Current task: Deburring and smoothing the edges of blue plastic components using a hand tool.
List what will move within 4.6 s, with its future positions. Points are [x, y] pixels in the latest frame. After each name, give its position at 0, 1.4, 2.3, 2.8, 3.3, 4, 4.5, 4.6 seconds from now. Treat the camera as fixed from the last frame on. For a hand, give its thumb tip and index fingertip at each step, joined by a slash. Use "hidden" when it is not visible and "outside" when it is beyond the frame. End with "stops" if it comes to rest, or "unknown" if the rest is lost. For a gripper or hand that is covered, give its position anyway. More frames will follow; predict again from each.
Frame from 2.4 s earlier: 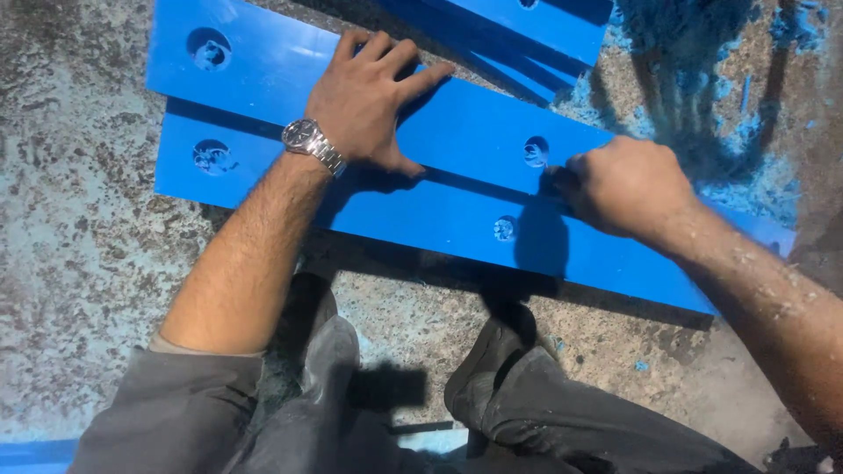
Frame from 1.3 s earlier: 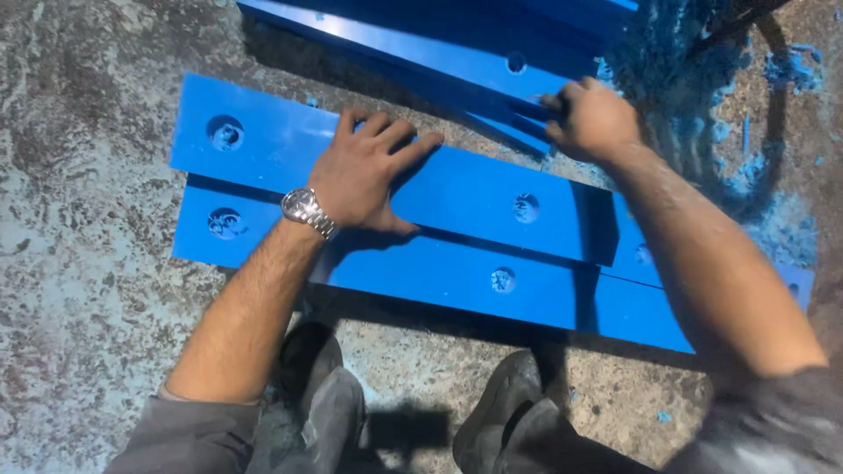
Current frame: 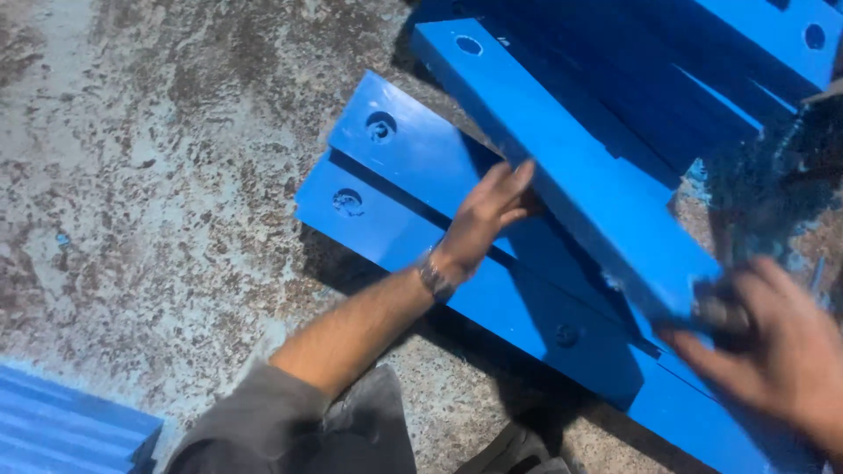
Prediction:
deburring hand tool: [722, 313] [519, 312] [345, 195] hidden hidden [614, 348] [597, 333] [600, 336]
long blue plastic plank with holes: [566, 178] [440, 294] [451, 278] stops
left hand: [519, 175]/[523, 164] [473, 354]/[488, 290] [460, 339]/[512, 269] [468, 341]/[511, 270] [481, 338]/[512, 273] [477, 340]/[535, 275] [529, 363]/[567, 294] [530, 363]/[568, 294]
right hand: [666, 337]/[702, 298] [522, 332]/[530, 298] [352, 195]/[356, 189] [378, 236]/[389, 232] [339, 201]/[343, 191] [615, 364]/[612, 339] [607, 341]/[606, 330] [608, 344]/[612, 334]

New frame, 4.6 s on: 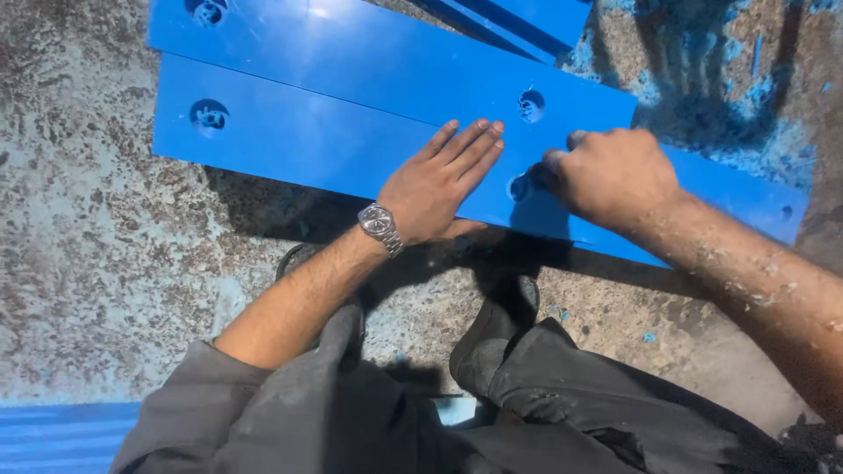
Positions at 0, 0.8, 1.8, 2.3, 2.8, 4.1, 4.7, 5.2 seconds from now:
deburring hand tool: [545, 176] hidden [632, 186] outside [551, 36] [489, 13] outside outside
long blue plastic plank with holes: hidden hidden outside outside outside outside [405, 15] [405, 15]
left hand: [483, 231]/[499, 144] [468, 231]/[499, 151] [460, 226]/[489, 165] [458, 175]/[473, 133] [471, 196]/[471, 134] [478, 158]/[466, 125] [474, 169]/[474, 127] [464, 175]/[464, 143]
right hand: [554, 181]/[559, 170] [522, 201]/[529, 193] [608, 200]/[625, 191] outside [543, 55]/[547, 32] [481, 42]/[495, 12] outside outside

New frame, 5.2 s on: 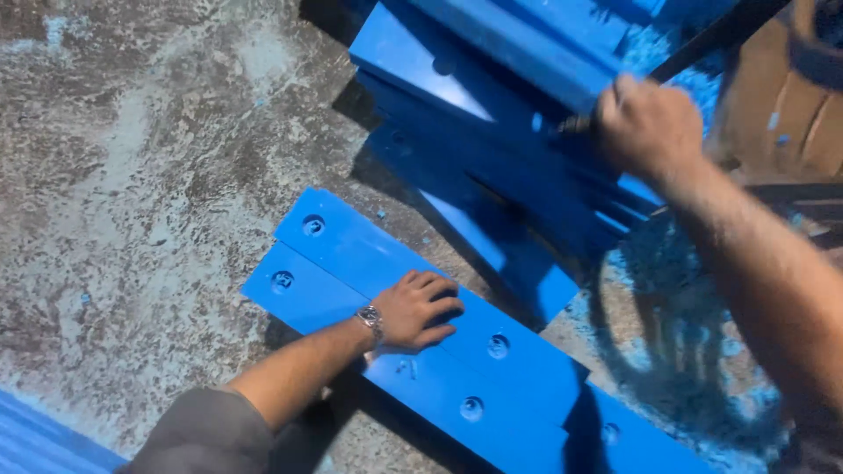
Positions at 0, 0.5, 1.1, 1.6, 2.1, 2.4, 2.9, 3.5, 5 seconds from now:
deburring hand tool: [580, 125] [701, 468] outside outside outside [567, 404] [525, 389] [526, 392] outside
blue plastic plank with two holes: [514, 46] [635, 248] [619, 441] outside [644, 466] [612, 445] stops
left hand: [454, 330]/[461, 306] [593, 181]/[597, 176] [598, 410]/[595, 424] outside outside [591, 468]/[600, 440] [596, 457]/[591, 431] [612, 439]/[618, 412] [616, 467]/[654, 408]
right hand: [617, 112]/[627, 108] [724, 473]/[737, 450] outside outside outside/[704, 462] [575, 421]/[572, 397] [546, 409]/[535, 381] [536, 397]/[545, 395] outside

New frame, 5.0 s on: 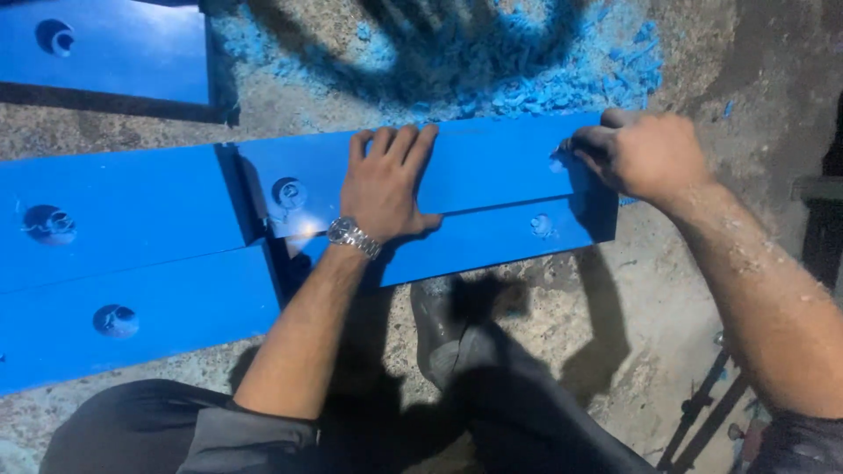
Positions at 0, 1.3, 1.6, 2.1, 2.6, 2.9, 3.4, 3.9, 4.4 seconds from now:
deburring hand tool: [580, 147] [547, 65] [268, 64] [126, 94] [116, 92] outside outside [514, 163] [702, 302]
blue plastic plank with two holes: hidden hidden hidden hidden hidden outside outside [190, 201] [543, 247]
left hand: [433, 217]/[431, 124] [425, 219]/[425, 119] [364, 317]/[346, 257] [298, 346]/[267, 292] [325, 363]/[302, 313] [319, 374]/[293, 328] [241, 332]/[218, 277] [1, 258]/[113, 146] [414, 307]/[429, 263]
right hand: [581, 157]/[583, 136] [545, 91]/[558, 73] [280, 99]/[271, 38] [163, 153]/[127, 40] [146, 132]/[94, 48] outside outside [489, 234]/[504, 101] [670, 314]/[714, 262]

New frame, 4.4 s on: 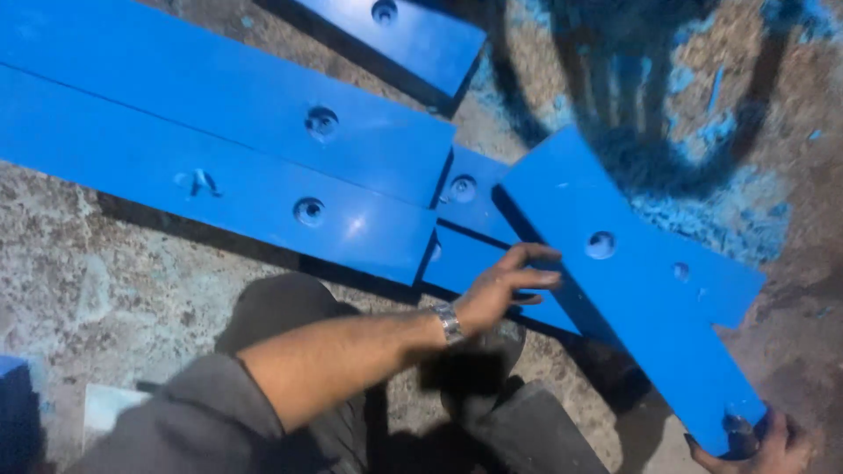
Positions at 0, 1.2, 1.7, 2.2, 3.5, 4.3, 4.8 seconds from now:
deburring hand tool: [740, 432] [674, 371] [684, 362] [496, 276] [494, 256] [701, 319] [685, 321]
blue plastic plank with two holes: [635, 296] [560, 312] [555, 300] [566, 287] stops
left hand: [552, 270]/[558, 251] [459, 317]/[506, 258] [476, 297]/[515, 271] [450, 240]/[479, 196] [444, 253]/[492, 206] [539, 318]/[595, 263] [549, 326]/[607, 276]
right hand: [701, 431]/[768, 397] [659, 394]/[694, 330] [657, 370]/[694, 326] [512, 302]/[503, 268] [511, 263]/[519, 260] [699, 331]/[704, 318] [685, 332]/[689, 324]

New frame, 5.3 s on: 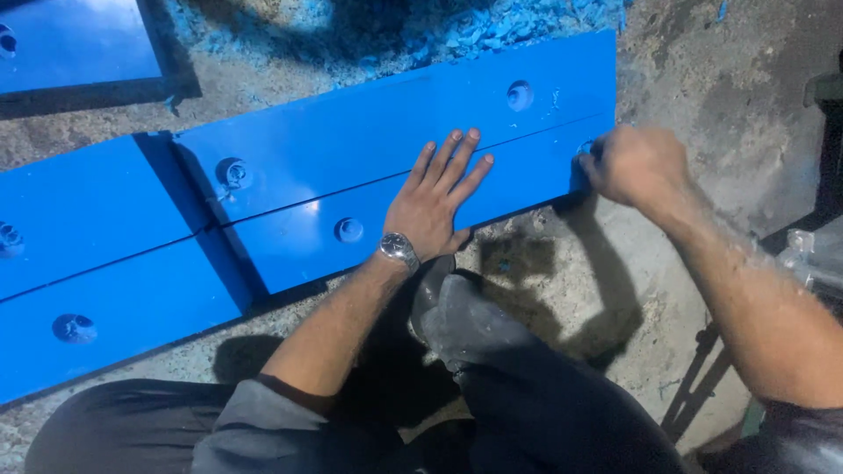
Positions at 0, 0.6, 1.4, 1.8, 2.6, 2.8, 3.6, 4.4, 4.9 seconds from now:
deburring hand tool: [595, 150] [653, 89] outside outside hidden hidden [683, 162] [726, 146] [754, 135]
blue plastic plank with two holes: hidden hidden hidden outside hidden hidden [405, 10] [448, 138] [504, 181]
left hand: [467, 234]/[490, 156] [458, 233]/[472, 159] [48, 180]/outside [16, 183]/outside [37, 209]/outside [37, 184]/outside [181, 123]/[247, 59] [386, 204]/[392, 189] [431, 258]/[454, 237]
right hand: [581, 162]/[604, 163] [661, 106]/[665, 110] outside outside unknown

